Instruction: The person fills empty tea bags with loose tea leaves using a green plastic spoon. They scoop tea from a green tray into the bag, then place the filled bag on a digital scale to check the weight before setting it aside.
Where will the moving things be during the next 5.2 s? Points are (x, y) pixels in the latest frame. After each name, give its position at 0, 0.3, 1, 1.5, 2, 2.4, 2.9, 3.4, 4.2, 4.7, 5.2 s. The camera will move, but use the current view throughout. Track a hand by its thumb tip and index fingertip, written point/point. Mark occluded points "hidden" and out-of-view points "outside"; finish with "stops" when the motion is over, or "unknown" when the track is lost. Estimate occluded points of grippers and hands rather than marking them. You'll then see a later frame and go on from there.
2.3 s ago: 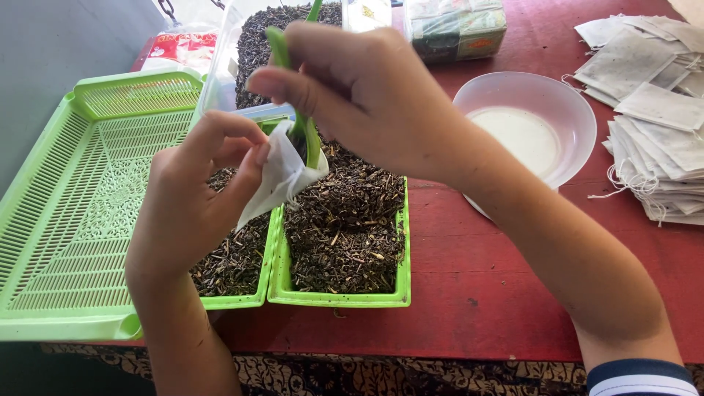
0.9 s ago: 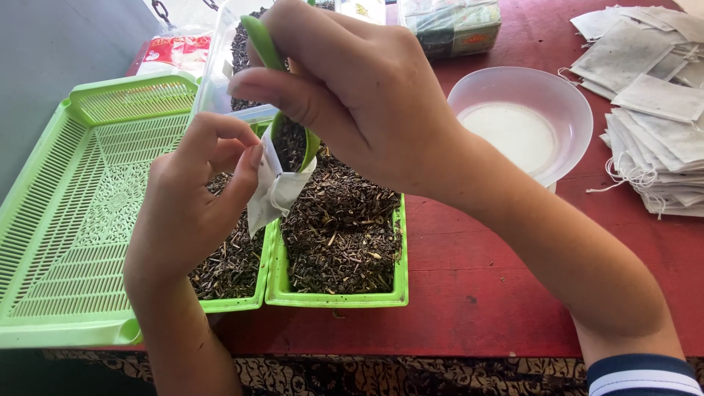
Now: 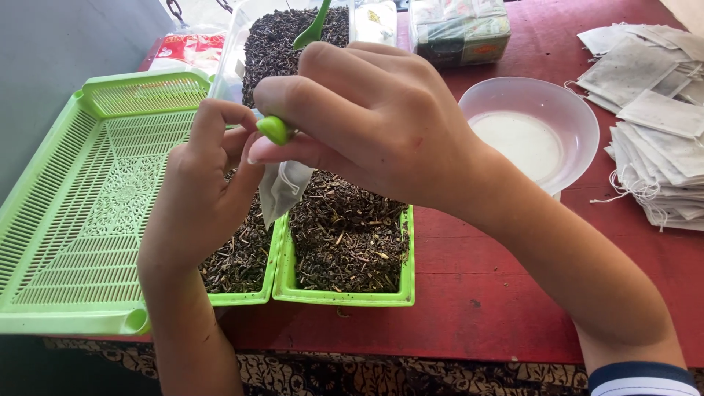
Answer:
white drawstring tea bag: (283, 187) (279, 170) (258, 136) (258, 136) (260, 143) (319, 198) (352, 153) (337, 141) (326, 134) (327, 107) (325, 110)
green plastic spoon: (273, 129) (278, 109) (388, 61) (373, 158) (392, 169) stops
left hand: (272, 146)/(252, 138) (257, 134)/(246, 133) (225, 115)/(217, 120) (222, 113)/(214, 116) (227, 115)/(223, 120) (310, 170)/(309, 165) (326, 174)/(325, 162) (299, 142)/(283, 161) (280, 139)/(287, 140) (301, 145)/(301, 160) (300, 151)/(300, 157)
right hand: (254, 149)/(268, 104) (276, 136)/(280, 84) (417, 21)/(427, 46) (372, 158)/(403, 156) (376, 160)/(390, 125) (348, 191)/(330, 164) (376, 130)/(397, 126) (368, 149)/(368, 142) (377, 139)/(379, 145) stops

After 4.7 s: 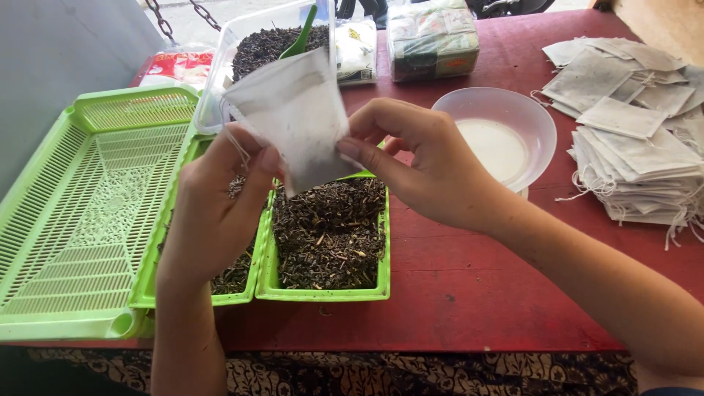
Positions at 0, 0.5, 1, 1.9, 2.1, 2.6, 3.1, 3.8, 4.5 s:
white drawstring tea bag: (296, 119) (294, 122) (282, 131) (304, 123) (308, 126) (311, 131) (327, 137) (340, 149) (336, 147)
left hand: (274, 154)/(274, 167) (273, 159)/(273, 165) (300, 184)/(288, 133) (307, 181)/(311, 172) (309, 182)/(311, 180) (308, 186)/(305, 190) (321, 187)/(308, 203) (327, 190)/(312, 203) (327, 182)/(323, 181)
right hand: (342, 149)/(346, 154) (342, 150)/(344, 155) (331, 175)/(324, 156) (331, 176)/(328, 161) (331, 176)/(318, 156) (347, 182)/(341, 181) (361, 178)/(353, 180) (358, 189)/(350, 189) (365, 187)/(383, 192)

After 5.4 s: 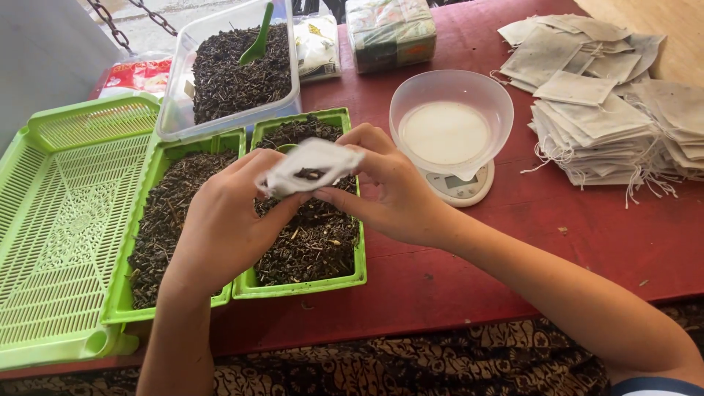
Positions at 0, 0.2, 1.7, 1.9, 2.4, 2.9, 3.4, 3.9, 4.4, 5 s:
white drawstring tea bag: (312, 169) (315, 167) (301, 146) (302, 141) (298, 135) (300, 132) (298, 143) (296, 141) (289, 144) (284, 158)
left hand: (306, 196)/(308, 172) (309, 196)/(301, 176) (310, 202)/(296, 193) (311, 203)/(296, 201) (305, 195)/(275, 210) (305, 192)/(280, 208) (307, 189)/(299, 168) (307, 192)/(282, 207) (304, 194)/(286, 201) (304, 200)/(303, 193)
right hand: (321, 194)/(316, 169) (322, 192)/(324, 175) (331, 173)/(331, 168) (333, 170)/(334, 166) (324, 190)/(324, 179) (328, 185)/(318, 169) (329, 191)/(326, 185) (326, 194)/(322, 185) (331, 180)/(330, 177) (323, 202)/(328, 193)

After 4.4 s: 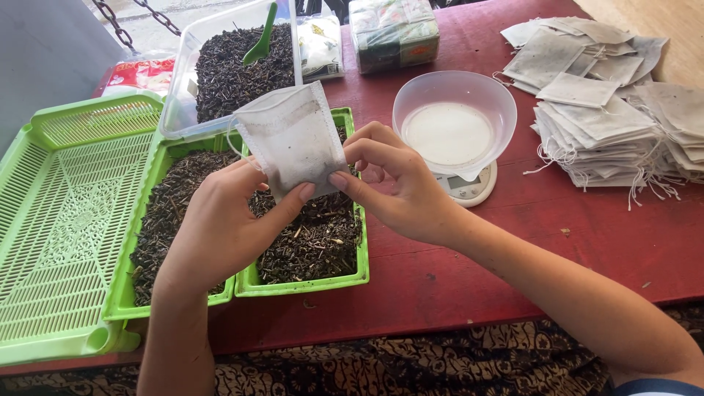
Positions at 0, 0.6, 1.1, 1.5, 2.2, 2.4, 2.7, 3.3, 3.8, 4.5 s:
white drawstring tea bag: (293, 141) (288, 155) (288, 156) (287, 154) (289, 128) (284, 159) (303, 158) (303, 163) (322, 185) (316, 192)
left hand: (308, 190)/(289, 197) (308, 197)/(306, 190) (311, 195)/(309, 167) (307, 194)/(301, 189) (322, 197)/(290, 133) (309, 191)/(272, 108) (301, 185)/(256, 143) (285, 163)/(282, 161) (306, 184)/(296, 172) (293, 184)/(280, 148)
right hand: (335, 177)/(334, 174) (326, 199)/(331, 190) (326, 198)/(326, 187) (326, 199)/(327, 192) (335, 175)/(350, 167) (334, 176)/(342, 170) (341, 169)/(348, 168) (310, 217)/(331, 176) (337, 200)/(352, 151) (336, 181)/(338, 167)

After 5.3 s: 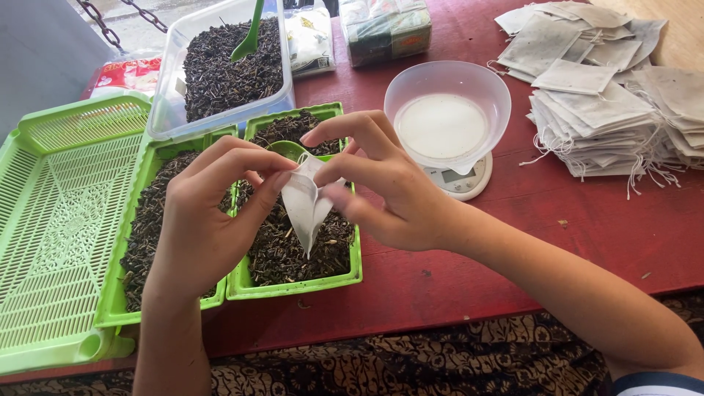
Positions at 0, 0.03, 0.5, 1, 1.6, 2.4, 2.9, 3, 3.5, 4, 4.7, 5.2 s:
white drawstring tea bag: (306, 202) (306, 202) (308, 207) (304, 206) (269, 158) (237, 146) (224, 141) (228, 143) (236, 146) (225, 140) (231, 142) (232, 150)
green plastic spoon: (301, 154) (301, 154) (301, 154) (301, 154) (319, 159) (294, 151) (305, 192) (300, 189) (287, 171) (285, 123) (293, 108) (302, 120)
left hand: (290, 176)/(293, 170) (290, 177)/(294, 170) (292, 180)/(293, 168) (288, 182)/(287, 159) (231, 143)/(214, 120) (202, 127)/(180, 110) (187, 126)/(170, 103) (190, 127)/(174, 104) (197, 125)/(195, 99) (190, 121)/(183, 94) (193, 124)/(187, 95) (198, 129)/(189, 93)
right hand: (330, 187)/(319, 191) (330, 181)/(318, 191) (313, 178)/(304, 187) (319, 207)/(301, 189) (321, 171)/(355, 166) (313, 158)/(300, 147) (329, 205)/(320, 195) (322, 203)/(316, 194) (306, 177)/(297, 171) (312, 136)/(298, 131) (317, 127)/(303, 112) (314, 125)/(310, 118)

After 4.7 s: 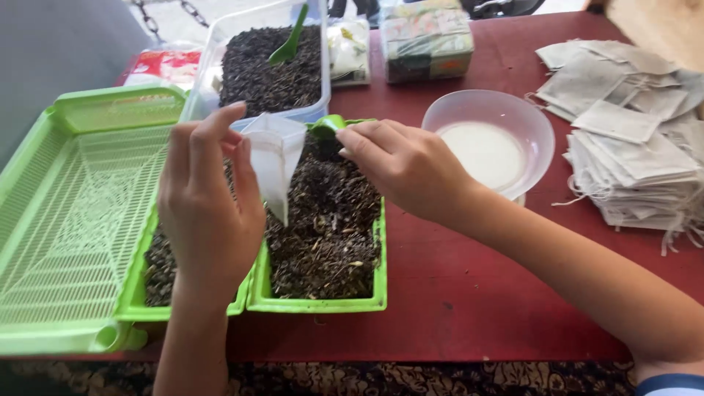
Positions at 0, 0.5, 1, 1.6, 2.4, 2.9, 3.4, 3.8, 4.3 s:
green plastic spoon: (334, 128) (342, 140) (341, 146) (344, 153) (327, 208) (340, 146) (349, 153) (348, 164) (346, 178)
left hand: (238, 139)/(238, 113) (243, 144)/(240, 110) (238, 143)/(229, 102) (233, 141)/(223, 103) (230, 140)/(223, 103) (232, 141)/(225, 104) (231, 142)/(227, 105) (233, 144)/(233, 107) (233, 145)/(233, 108)
right hand: (356, 149)/(344, 134) (354, 148)/(350, 139) (354, 145)/(349, 139) (369, 154)/(357, 148) (345, 216)/(334, 201) (368, 152)/(358, 145) (362, 147)/(363, 149) (360, 147)/(362, 161) (355, 151)/(363, 175)

